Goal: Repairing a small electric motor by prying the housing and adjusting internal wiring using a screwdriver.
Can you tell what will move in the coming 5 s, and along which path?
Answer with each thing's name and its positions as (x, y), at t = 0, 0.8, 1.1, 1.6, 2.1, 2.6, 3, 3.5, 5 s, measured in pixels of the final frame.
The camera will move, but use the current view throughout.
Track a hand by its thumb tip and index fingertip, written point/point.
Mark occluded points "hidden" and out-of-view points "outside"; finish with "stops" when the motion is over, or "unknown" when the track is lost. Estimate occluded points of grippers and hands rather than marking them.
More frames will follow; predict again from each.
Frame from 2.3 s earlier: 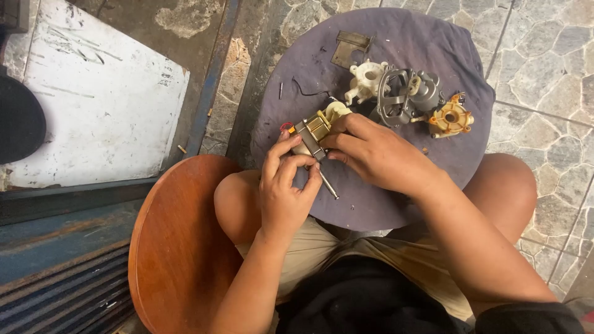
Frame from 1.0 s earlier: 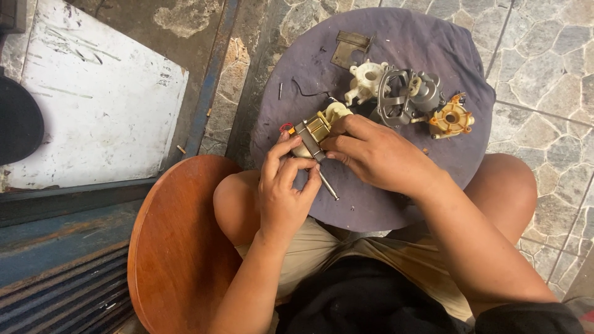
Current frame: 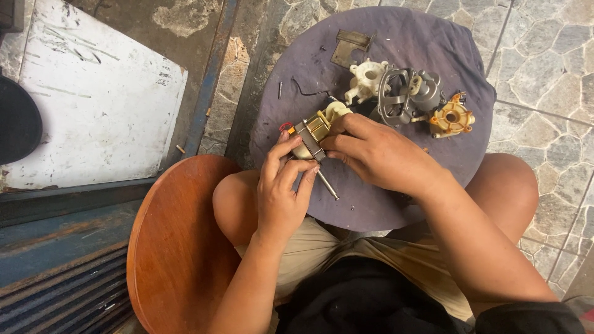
left hand: (315, 165)/(314, 166) (315, 163)/(313, 165) (314, 164)/(312, 166) (316, 164)/(313, 167) (314, 164)/(314, 167) (316, 164)/(315, 169) (316, 166)/(315, 169) (311, 159)/(309, 158) (334, 147)/(323, 116)
right hand: (325, 152)/(331, 148) (328, 151)/(338, 151) (332, 150)/(335, 151) (329, 149)/(337, 153) (324, 150)/(324, 146) (328, 149)/(323, 146) (326, 147)/(323, 143) (337, 155)/(339, 148) (378, 168)/(385, 155)

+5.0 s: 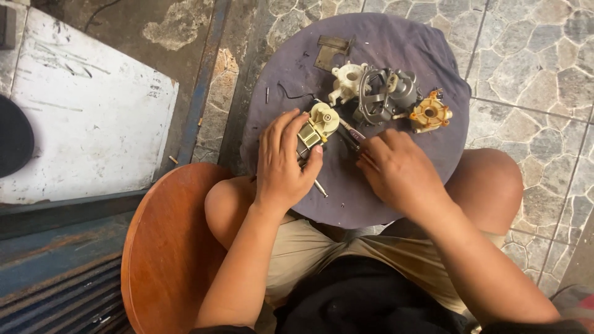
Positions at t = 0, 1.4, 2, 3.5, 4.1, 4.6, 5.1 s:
small electric motor with cream gearbox: (311, 135) (311, 133) (296, 124) (305, 109) (320, 127) (309, 124) (309, 126)
left hand: (319, 146)/(307, 116) (325, 162)/(291, 113) (324, 140)/(281, 111) (274, 97)/(316, 99) (286, 123)/(318, 114) (310, 140)/(286, 95) (323, 154)/(290, 101)
right hand: (364, 164)/(369, 151) (364, 163)/(372, 161) (370, 163)/(373, 154) (363, 126)/(362, 113) (343, 149)/(352, 113) (336, 154)/(344, 114) (330, 158)/(339, 114)

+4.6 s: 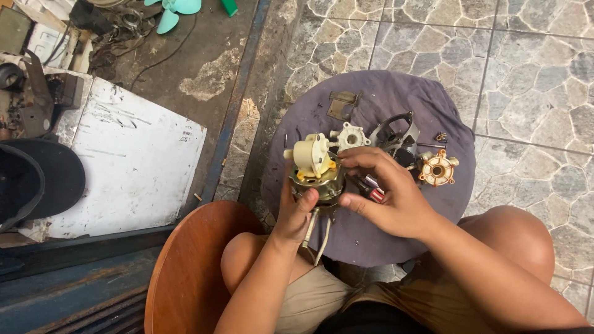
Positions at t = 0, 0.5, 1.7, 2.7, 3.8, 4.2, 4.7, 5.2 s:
left hand: (318, 186)/(297, 145) (330, 198)/(301, 152) (332, 193)/(300, 150) stops
right hand: (340, 199)/(346, 164) (336, 202)/(341, 164) (332, 203)/(333, 171) stops

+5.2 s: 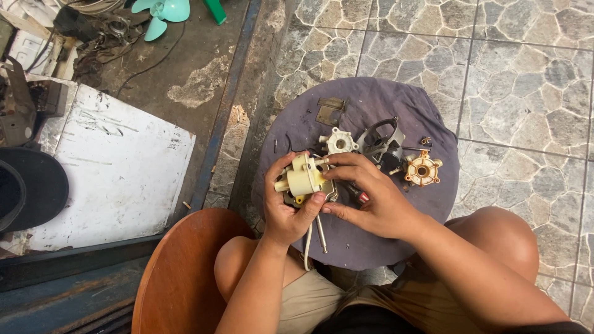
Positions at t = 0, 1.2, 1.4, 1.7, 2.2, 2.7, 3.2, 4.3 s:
small electric motor with cream gearbox: (306, 181) (305, 181) (305, 181) (305, 182) (306, 182) (305, 186) (296, 187) (303, 190)
left hand: (324, 195)/(290, 155) (324, 195)/(290, 155) (324, 196)/(290, 156) (322, 197)/(290, 156) (323, 197)/(289, 156) (310, 199)/(288, 161) (292, 198)/(275, 165) (299, 192)/(298, 168)
right hand: (326, 207)/(325, 174) (324, 207)/(324, 174) (325, 207)/(324, 174) (325, 207)/(324, 174) (325, 208)/(324, 175) (335, 202)/(328, 170) (370, 213)/(370, 202) (320, 195)/(319, 188)

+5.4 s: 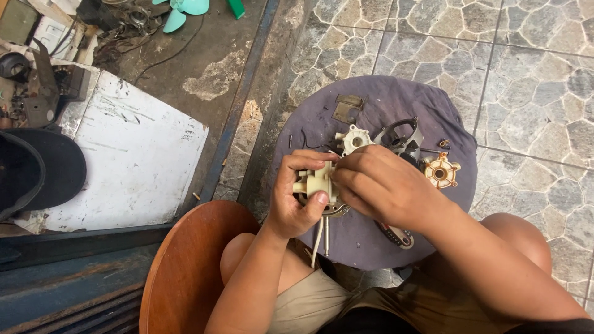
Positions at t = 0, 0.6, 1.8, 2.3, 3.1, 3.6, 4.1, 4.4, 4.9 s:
left hand: (326, 192)/(320, 166) (328, 193)/(322, 165) (323, 193)/(318, 168) (323, 193)/(317, 168) (322, 190)/(317, 165) (321, 192)/(318, 166) (320, 191)/(316, 166) (318, 191)/(311, 153) (317, 187)/(315, 157)

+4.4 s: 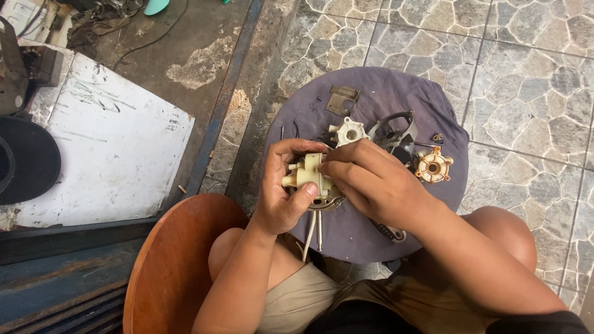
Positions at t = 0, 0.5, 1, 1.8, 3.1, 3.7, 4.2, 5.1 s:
small electric motor with cream gearbox: (312, 180) (314, 177) (311, 178) (310, 189) (317, 189) (320, 190) (304, 188) (302, 187)
screwdriver with red, white and black handle: (379, 225) (379, 225) (379, 225) (366, 216) (357, 210) (360, 213) (415, 259) (397, 292)
left hand: (314, 186)/(306, 146) (314, 181)/(311, 150) (296, 177)/(305, 148) (301, 186)/(304, 163) (314, 191)/(307, 159) (321, 197)/(305, 161) (287, 185)/(289, 159) (288, 175)/(287, 159)
right hand: (330, 173)/(323, 172) (330, 169)/(322, 166) (368, 220)/(373, 203) (368, 220)/(371, 193) (354, 212)/(356, 201) (357, 212)/(356, 197) (413, 234)/(416, 216) (392, 249)/(391, 224)

